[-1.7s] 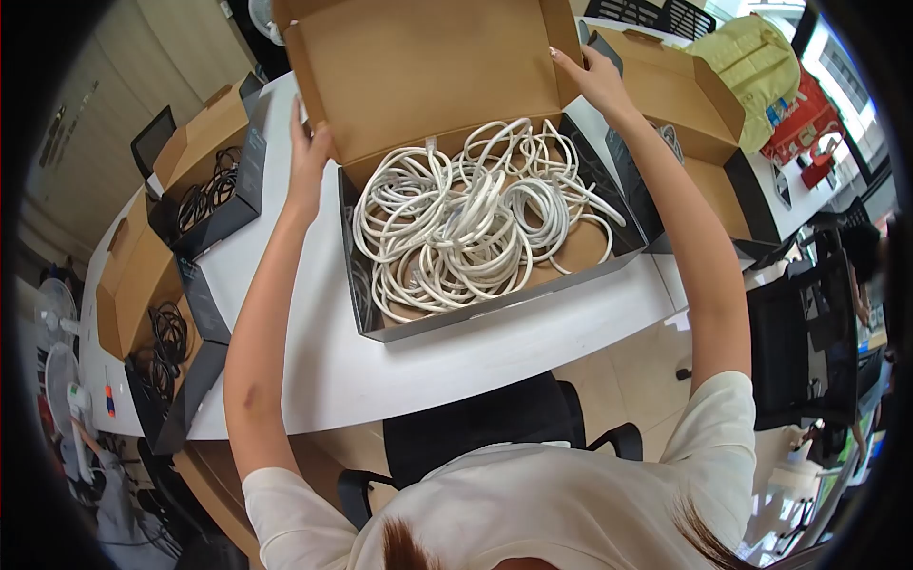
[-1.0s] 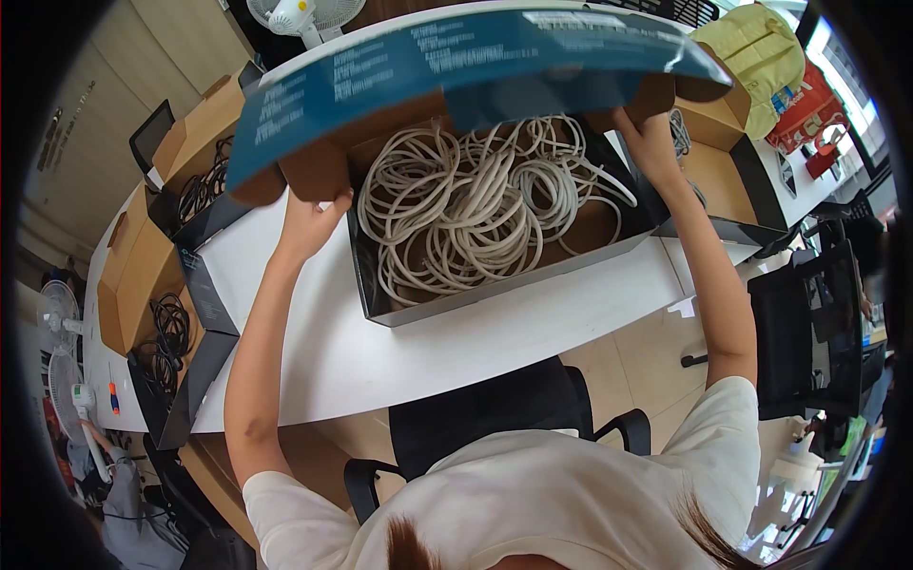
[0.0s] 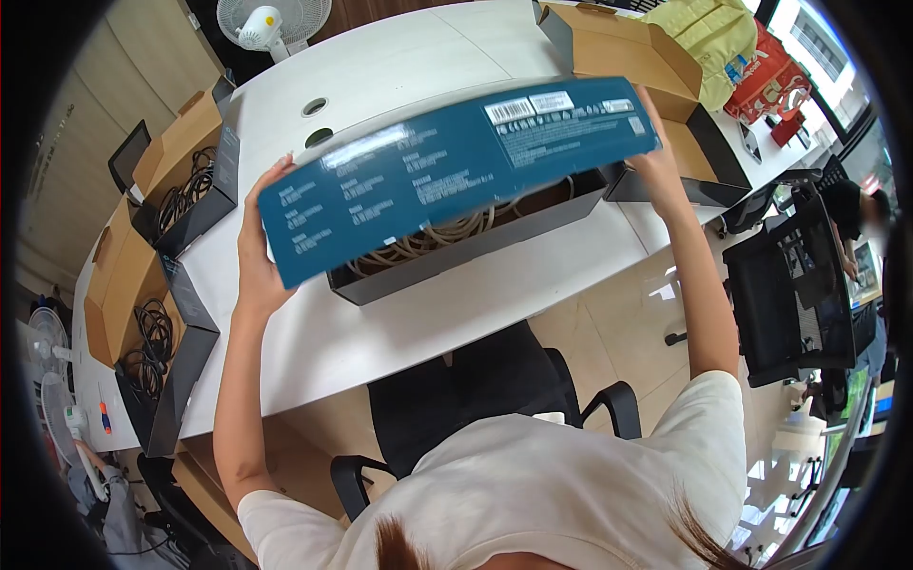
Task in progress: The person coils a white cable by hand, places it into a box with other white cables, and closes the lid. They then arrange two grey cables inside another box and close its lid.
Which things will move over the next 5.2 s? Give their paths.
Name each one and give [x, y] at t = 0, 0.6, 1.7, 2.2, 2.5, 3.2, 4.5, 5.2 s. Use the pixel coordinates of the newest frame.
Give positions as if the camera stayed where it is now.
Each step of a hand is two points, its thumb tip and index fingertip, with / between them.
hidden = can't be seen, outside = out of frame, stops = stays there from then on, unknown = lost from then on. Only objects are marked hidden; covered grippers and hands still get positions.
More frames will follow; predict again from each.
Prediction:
black and teal TP-Link box with white cables: [459, 197] [465, 209] [468, 223] [463, 230] [474, 228] [475, 224] [441, 180] [437, 175]
left hand: [337, 246]/[282, 160] [321, 259]/[292, 175] [311, 220]/[292, 205] [317, 234]/[298, 219] [327, 245]/[312, 198] [356, 297]/[329, 227] [469, 312]/[413, 218] [451, 276]/[414, 229]
right hand: [613, 129]/[617, 98] [621, 139]/[616, 131] [612, 110]/[613, 90] [617, 121]/[620, 100] [609, 152]/[611, 127] [606, 199]/[611, 152] [498, 261]/[510, 183] [538, 241]/[531, 197]

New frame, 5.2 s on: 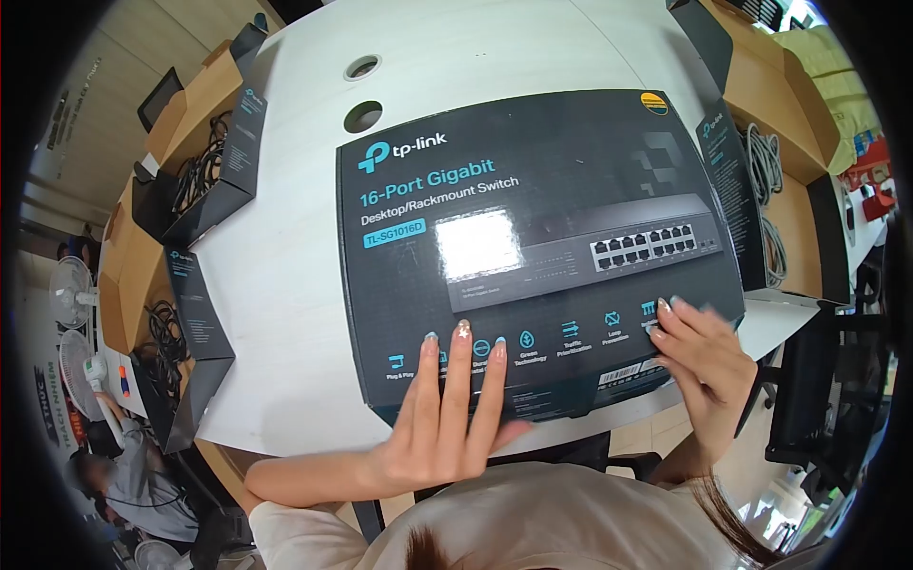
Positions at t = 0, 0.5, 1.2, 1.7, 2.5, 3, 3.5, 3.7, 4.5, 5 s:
black and teal TP-Link box with white cables: [535, 249] [527, 260] [536, 289] [511, 283] [468, 103] [460, 103] [459, 86] [453, 80] [444, 75] [439, 73]
left hand: [525, 420]/[487, 349] [393, 393]/[377, 347] [393, 341]/[370, 342] [218, 299]/[192, 202] [175, 95]/[241, 56] [241, 123]/[228, 75] [246, 128]/[234, 90] [246, 125]/[229, 92] [257, 131]/[183, 69] [262, 148]/[128, 91]
right hand: [645, 385]/[660, 327] [676, 352]/[731, 260] [660, 382]/[744, 280] [811, 260]/[844, 210] outside outside outside outside unknown

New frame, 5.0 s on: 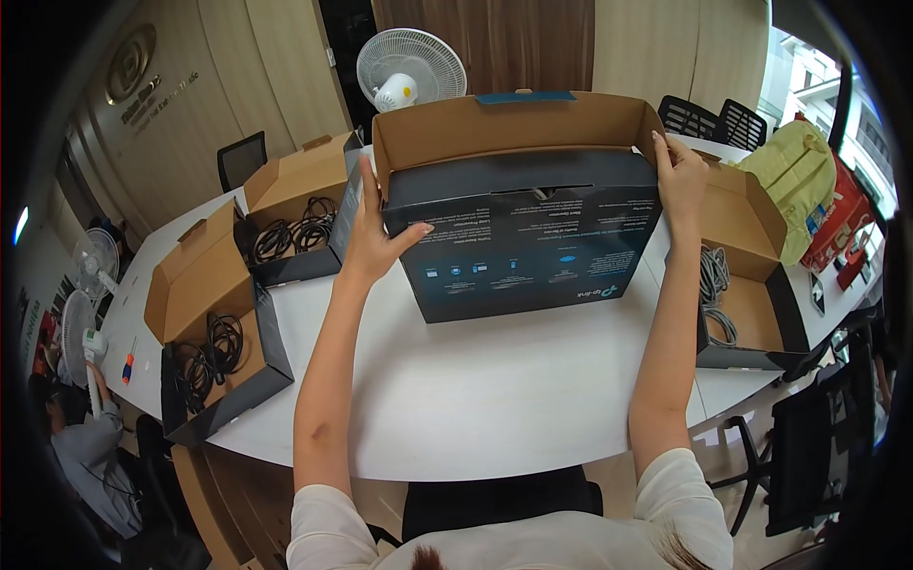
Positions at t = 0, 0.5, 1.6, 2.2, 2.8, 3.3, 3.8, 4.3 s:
black and teal TP-Link box with white cables: [524, 221] [517, 217] [525, 220] [528, 224] [532, 232] [533, 236] [534, 238] [529, 232]
left hand: [433, 230]/[359, 153] [424, 232]/[369, 126] [424, 225]/[371, 129] [419, 224]/[390, 155] [431, 234]/[440, 160] [503, 186]/[508, 154] [504, 204]/[510, 165] [506, 205]/[508, 170]
right hand: [658, 135]/[660, 138] [654, 132]/[656, 136] [661, 150]/[662, 130] [689, 124]/[651, 128] [636, 127]/[640, 137] [581, 173]/[580, 154] [581, 181]/[579, 159] [579, 202]/[584, 166]

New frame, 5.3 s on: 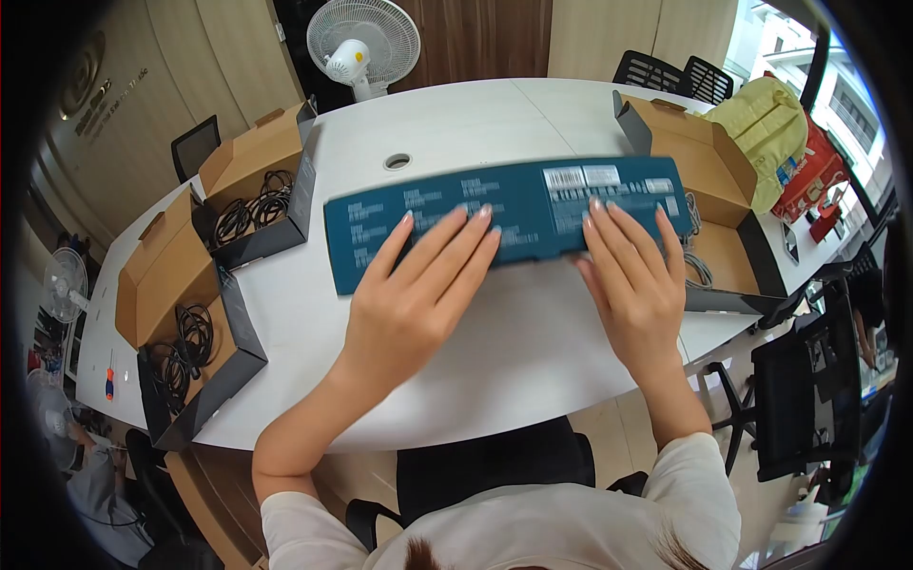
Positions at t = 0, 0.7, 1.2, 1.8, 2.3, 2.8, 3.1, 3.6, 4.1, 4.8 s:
black and teal TP-Link box with white cables: [506, 221] [513, 263] [552, 213] [555, 171] [611, 202] stops
black and teal TP-Link box with grey cables: [706, 211] [706, 211] [706, 211] [707, 226] [714, 271] [690, 301] [661, 294] [537, 287] [501, 273] [506, 281]
thin grey cable coil: [696, 271] [696, 271] [696, 271] [696, 271] [696, 271] [696, 271] [696, 271] [696, 271] [696, 271] [494, 358]
thick grey cable bundle: [690, 214] [690, 214] [690, 214] [690, 214] [690, 214] [690, 214] [690, 214] [690, 214] [690, 214] [438, 294]
left hand: [465, 281]/[488, 228] [455, 346]/[480, 296] [467, 281]/[502, 226] [479, 219]/[510, 158] [559, 212]/[541, 171] [630, 233]/[624, 213] [584, 228]/[579, 205] [419, 239]/[410, 218] [388, 244]/[384, 229] [444, 292]/[419, 257]
right hand: [591, 267]/[591, 219] [559, 334]/[550, 278] [653, 286]/[683, 243] [712, 306]/[724, 299] [673, 371]/[687, 362] [636, 425]/[650, 420] [605, 436]/[616, 429] [501, 441]/[497, 431] [504, 412]/[488, 393] [543, 389]/[538, 380]

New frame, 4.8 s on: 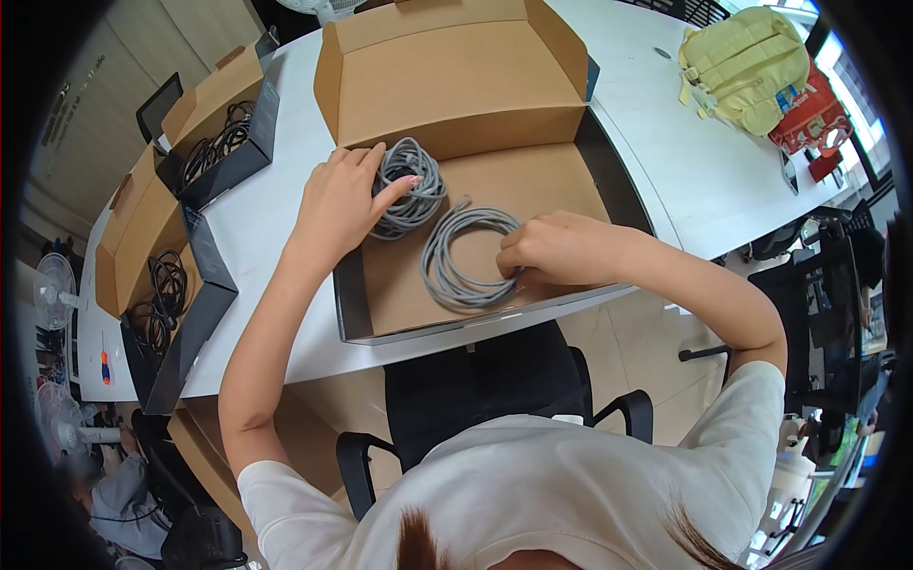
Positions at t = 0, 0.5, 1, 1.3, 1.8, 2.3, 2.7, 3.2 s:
black and teal TP-Link box with grey cables: [478, 164] [478, 164] [478, 164] [475, 161] [474, 159] [486, 175] [493, 217] [500, 243]
thin grey cable coil: [474, 258] [531, 200] [535, 195] [535, 195] [535, 195] [535, 195] hidden hidden
thick grey cable bundle: [405, 188] [429, 203] [444, 209] [444, 209] [444, 209] [444, 209] hidden hidden
left hand: [407, 179]/[379, 147] [443, 186]/[395, 172] [290, 49]/[282, 52] [311, 57]/[322, 83] [273, 69]/[301, 71] [338, 175]/[325, 164] [328, 233]/[320, 188] [366, 359]/[353, 262]
right hand: [528, 286]/[522, 275] [551, 238]/[558, 224] [575, 41]/[585, 27] [549, 21]/[562, 37] [593, 37]/[599, 20] [650, 112]/[650, 107] [651, 200]/[652, 177] [642, 300]/[679, 204]

